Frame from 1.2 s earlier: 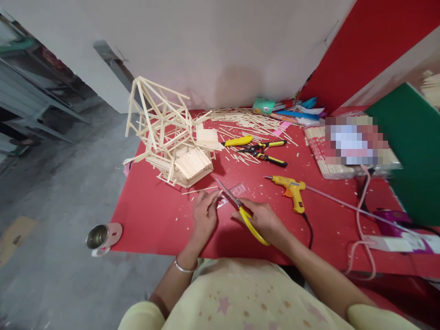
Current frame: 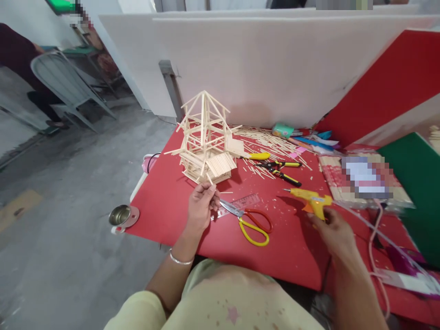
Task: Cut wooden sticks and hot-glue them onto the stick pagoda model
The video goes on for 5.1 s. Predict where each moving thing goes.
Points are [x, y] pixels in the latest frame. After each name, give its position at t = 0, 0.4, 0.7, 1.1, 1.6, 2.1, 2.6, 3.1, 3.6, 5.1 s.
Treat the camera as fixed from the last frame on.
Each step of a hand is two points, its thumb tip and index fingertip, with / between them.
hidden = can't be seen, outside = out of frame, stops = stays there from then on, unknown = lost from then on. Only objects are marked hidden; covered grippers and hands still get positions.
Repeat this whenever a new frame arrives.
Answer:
yellow hot glue gun: hidden [282, 157] [253, 146] [233, 150] stops
short wooden stick: [210, 180] [211, 174] [210, 171] [202, 169] stops
left hand: [216, 186]/[212, 188] [217, 182]/[213, 183] [214, 179]/[212, 182] [213, 175]/[210, 180] stops

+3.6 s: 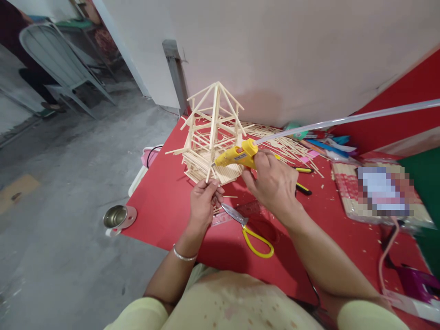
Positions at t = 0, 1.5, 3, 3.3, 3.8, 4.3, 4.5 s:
yellow hot glue gun: [239, 154] [240, 154] [244, 162] [242, 156] [239, 156] [245, 163] [245, 165]
right hand: [249, 166]/[253, 156] [250, 167]/[253, 157] [254, 172]/[257, 163] [252, 169]/[254, 159] [252, 168]/[253, 159] [256, 175]/[258, 166] [257, 177]/[259, 170]

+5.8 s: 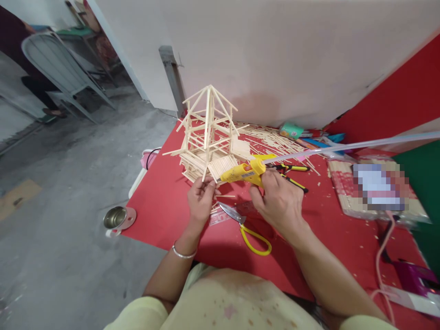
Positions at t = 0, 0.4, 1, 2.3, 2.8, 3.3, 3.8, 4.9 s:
yellow hot glue gun: [245, 171] [246, 171] [247, 172] [302, 178] [301, 208] [305, 212] stops
right hand: [256, 182]/[259, 176] [257, 183]/[260, 176] [258, 183]/[260, 176] [296, 197]/[305, 197] [305, 221]/[313, 221] [244, 190]/[248, 188] [225, 180]/[226, 179] [227, 184]/[229, 182]

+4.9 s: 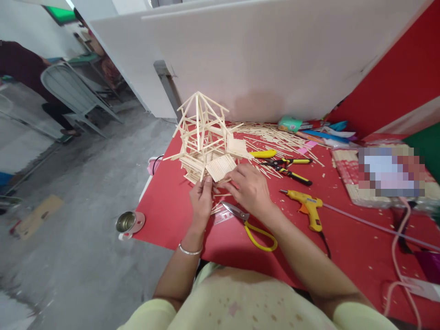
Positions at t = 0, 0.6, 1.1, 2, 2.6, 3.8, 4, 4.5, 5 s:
short wooden stick: hidden hidden hidden hidden [215, 209] [242, 201] [255, 198] [220, 189] [210, 181]
left hand: [210, 177]/[215, 184] [210, 178]/[216, 186] [221, 189]/[223, 191] [239, 196]/[239, 197] [213, 205]/[214, 206] [245, 208]/[243, 209] [259, 205]/[253, 205] [225, 192]/[221, 193] [212, 182]/[209, 186]
right hand: [224, 182]/[226, 180] [225, 182]/[226, 181] [250, 187]/[249, 186] [267, 209]/[265, 209] [247, 212]/[245, 210] [304, 214]/[304, 208] [306, 215]/[305, 211] [276, 207]/[273, 203] [265, 210]/[263, 206]

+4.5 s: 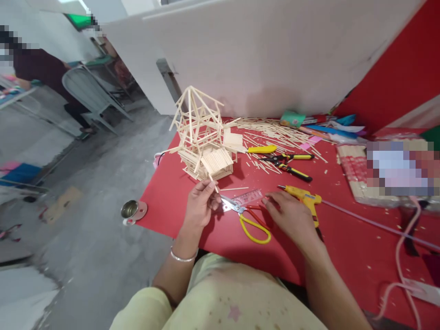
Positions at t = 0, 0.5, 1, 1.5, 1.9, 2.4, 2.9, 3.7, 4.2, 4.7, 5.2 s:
black and yellow cutting pliers: [283, 161] [283, 161] [283, 161] [283, 161] [289, 163] [281, 185] [266, 195] [294, 164] [296, 168] stops
short wooden stick: [212, 181] [203, 172] [206, 174] [251, 180] [249, 177] [248, 181] [247, 186] [264, 165] [260, 167] [223, 185] [206, 171]
left hand: [216, 183]/[214, 185] [205, 173]/[203, 178] [207, 174]/[205, 181] [255, 189]/[250, 187] [252, 177]/[251, 184] unknown
right hand: [269, 200]/[268, 198] [259, 203]/[257, 200] [259, 205]/[257, 203] [295, 175]/[294, 154] [302, 171]/[300, 158] [287, 198]/[287, 177] [274, 212]/[275, 185] [297, 178]/[296, 169] [291, 176]/[297, 163] [234, 198]/[229, 193] [212, 179]/[210, 177]

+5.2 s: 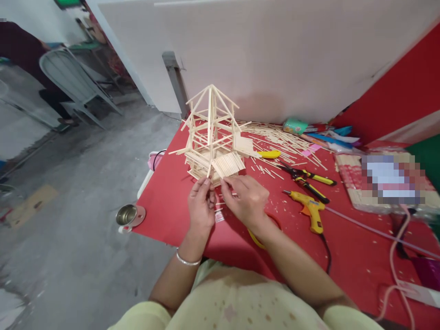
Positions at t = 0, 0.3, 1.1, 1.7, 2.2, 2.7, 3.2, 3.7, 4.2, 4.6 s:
black and yellow cutting pliers: [301, 177] [301, 177] [301, 177] [305, 177] [316, 176] [294, 191] [290, 196] [287, 197] [296, 173] [297, 162]
short wooden stick: [219, 176] [219, 174] [218, 176] [272, 187] [278, 179] [279, 183] [278, 188] [273, 189] [285, 163] [283, 156]
left hand: [210, 180]/[209, 180] [213, 178]/[212, 174] [216, 181]/[215, 186] [277, 191]/[269, 187] [283, 180]/[276, 176] [284, 184]/[283, 184] [284, 189]/[286, 188] [281, 190]/[283, 191] [290, 167]/[287, 168] [288, 154]/[284, 155]
right hand: [227, 184]/[224, 183] [224, 184]/[222, 181] [227, 189]/[225, 184] [308, 190]/[316, 174] [324, 186]/[327, 175] [300, 204]/[303, 178] [295, 212]/[298, 183] [293, 212]/[295, 185] [302, 189]/[300, 171] [300, 173]/[299, 166]

